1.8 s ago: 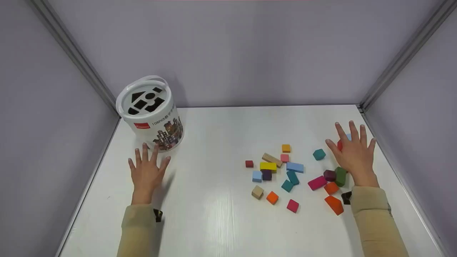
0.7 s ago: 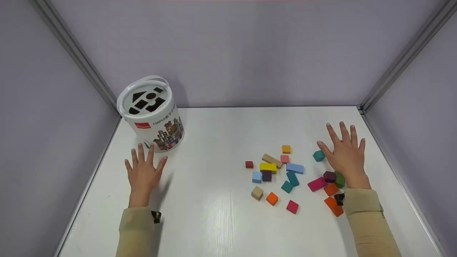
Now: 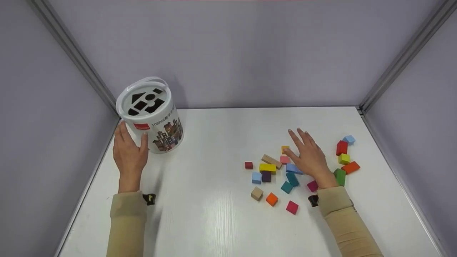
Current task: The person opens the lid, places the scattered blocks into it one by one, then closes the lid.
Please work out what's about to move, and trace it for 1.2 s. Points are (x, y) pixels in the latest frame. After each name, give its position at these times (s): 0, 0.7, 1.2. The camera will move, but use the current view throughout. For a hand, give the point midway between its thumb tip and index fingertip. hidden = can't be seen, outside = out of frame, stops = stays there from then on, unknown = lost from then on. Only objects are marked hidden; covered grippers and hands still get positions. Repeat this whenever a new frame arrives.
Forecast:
left hand: (133, 127) (127, 94) (132, 87)

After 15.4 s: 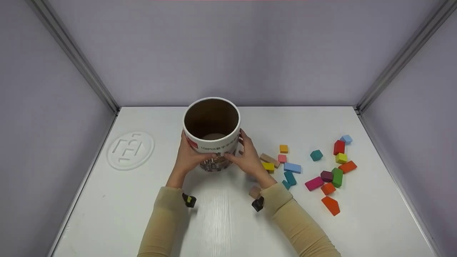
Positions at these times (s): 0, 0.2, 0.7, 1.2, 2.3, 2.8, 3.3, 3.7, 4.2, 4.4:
teal rectangular block: (290, 178) (290, 178) (290, 178) (290, 178) (290, 177) (290, 176) (288, 161) (276, 135) (237, 120) (227, 118)
right hand: (231, 141) (232, 141) (251, 144) (288, 155) (286, 176) (287, 176) (286, 160) (274, 135) (237, 120) (227, 118)

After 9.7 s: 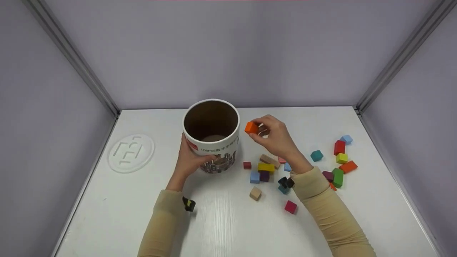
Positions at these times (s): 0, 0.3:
orange cube block: (252, 128) (243, 119)
right hand: (249, 129) (241, 121)

